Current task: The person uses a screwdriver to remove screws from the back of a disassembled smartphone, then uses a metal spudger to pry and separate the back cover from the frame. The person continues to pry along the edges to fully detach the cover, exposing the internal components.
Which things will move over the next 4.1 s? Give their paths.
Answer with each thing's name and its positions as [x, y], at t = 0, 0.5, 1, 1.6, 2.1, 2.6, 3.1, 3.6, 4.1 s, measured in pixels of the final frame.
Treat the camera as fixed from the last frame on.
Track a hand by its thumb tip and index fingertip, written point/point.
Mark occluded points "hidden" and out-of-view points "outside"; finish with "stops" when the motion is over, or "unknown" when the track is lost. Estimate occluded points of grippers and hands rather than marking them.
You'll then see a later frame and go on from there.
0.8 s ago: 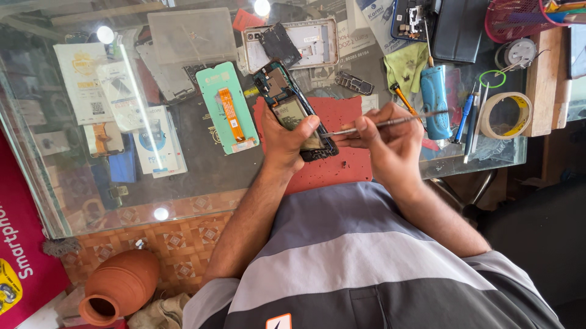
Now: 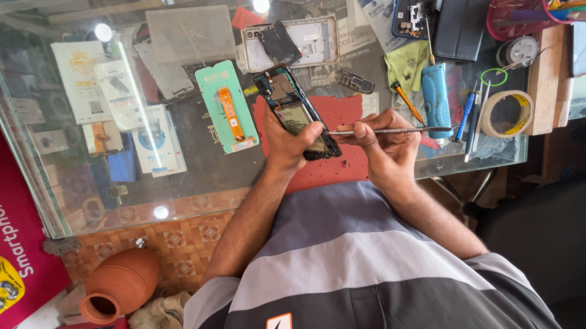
disassembled smartphone frame: [295, 111] [294, 108] [296, 101] [289, 115] [290, 117] [289, 118] [297, 105] [323, 95] [340, 106]
metal spudger: [389, 131] [386, 130] [371, 162] [366, 143] [362, 176] [358, 154] [370, 130] [397, 100] [392, 93]
silver phone battery: [297, 121] [295, 117] [296, 110] hidden hidden hidden [298, 126] [257, 125] [300, 132]
black inner cover plate: [279, 44] [279, 44] [279, 44] [279, 44] [279, 44] [279, 44] [279, 44] [289, 44] [301, 48]
left hand: [318, 123]/[296, 102] [315, 119]/[293, 100] [316, 121]/[281, 86] [306, 130]/[276, 97] [300, 131]/[276, 97] [298, 130]/[274, 96] [290, 135]/[276, 97] [257, 123]/[254, 106] [313, 174]/[294, 131]
right hand: [360, 125]/[364, 132] [352, 125]/[355, 130] [341, 148]/[342, 137] [337, 135]/[347, 139] [330, 147]/[334, 144] [330, 138]/[335, 137] [343, 122]/[350, 121] [371, 98]/[373, 106] [382, 102]/[381, 103]

